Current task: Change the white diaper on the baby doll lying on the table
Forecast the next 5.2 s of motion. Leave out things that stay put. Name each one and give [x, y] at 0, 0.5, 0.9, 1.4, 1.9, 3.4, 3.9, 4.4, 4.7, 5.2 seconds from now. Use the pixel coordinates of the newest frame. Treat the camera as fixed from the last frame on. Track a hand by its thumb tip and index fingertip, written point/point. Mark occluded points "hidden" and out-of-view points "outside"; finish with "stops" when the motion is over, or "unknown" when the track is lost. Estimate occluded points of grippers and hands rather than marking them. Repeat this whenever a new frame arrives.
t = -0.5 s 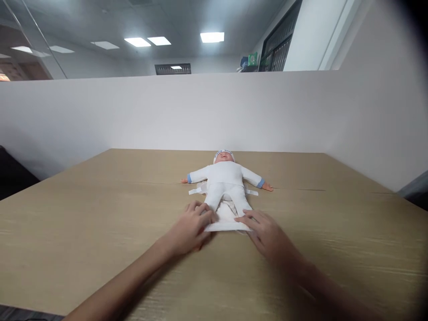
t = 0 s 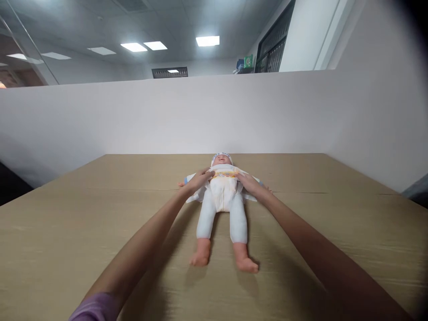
white diaper: [223, 192] [226, 213] [229, 220] [227, 220] [225, 219] [222, 221] [223, 220] [222, 216] [225, 217] [226, 218]
baby doll in white outfit: [223, 189] [225, 207] stops
left hand: [216, 173]/[215, 177] [213, 189]/[210, 192] [240, 193]/[235, 188] [253, 215]/[245, 200] [248, 215]/[244, 183] [210, 189]/[199, 201] [212, 193]/[208, 197] [217, 228]/[214, 232] [223, 246]/[214, 246] [224, 240]/[215, 241]
right hand: [233, 173]/[230, 176] [241, 196]/[239, 194] [259, 214]/[263, 214] [261, 213]/[270, 222] [235, 196]/[238, 199] [207, 202]/[217, 202] [217, 194]/[223, 200] [227, 241]/[229, 241] [238, 243]/[240, 245] [234, 247]/[232, 243]

